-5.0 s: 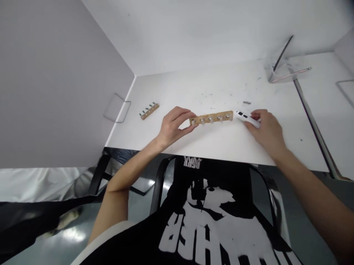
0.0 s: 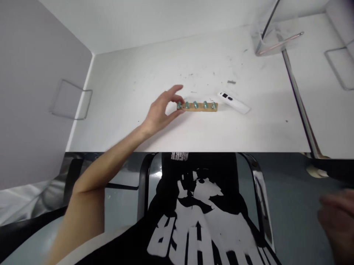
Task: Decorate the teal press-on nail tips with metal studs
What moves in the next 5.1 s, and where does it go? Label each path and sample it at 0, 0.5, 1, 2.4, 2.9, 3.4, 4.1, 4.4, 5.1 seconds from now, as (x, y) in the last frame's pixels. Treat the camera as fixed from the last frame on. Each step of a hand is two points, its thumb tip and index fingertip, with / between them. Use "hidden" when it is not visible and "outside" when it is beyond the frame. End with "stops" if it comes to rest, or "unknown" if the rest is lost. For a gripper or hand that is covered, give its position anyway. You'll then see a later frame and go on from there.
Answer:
small silver metal rod: (232, 82) (232, 82) hidden hidden hidden hidden (219, 104) (219, 104) (219, 107)
left hand: (185, 114)/(182, 87) (190, 111)/(196, 88) (191, 115)/(195, 89) (189, 114)/(195, 92) (190, 113)/(196, 92) (189, 111)/(197, 85) (189, 110)/(196, 90) stops

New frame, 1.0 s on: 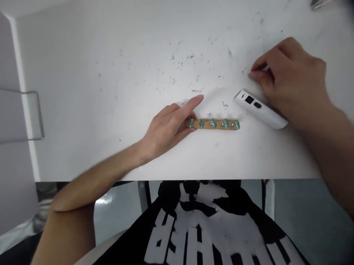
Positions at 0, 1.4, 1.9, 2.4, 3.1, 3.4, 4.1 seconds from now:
left hand: (196, 130)/(205, 98) (193, 127)/(204, 100) (193, 127)/(204, 100) (193, 125)/(209, 91) (192, 124)/(206, 97) stops
right hand: (253, 78)/(254, 69) (274, 84)/(279, 81) unknown

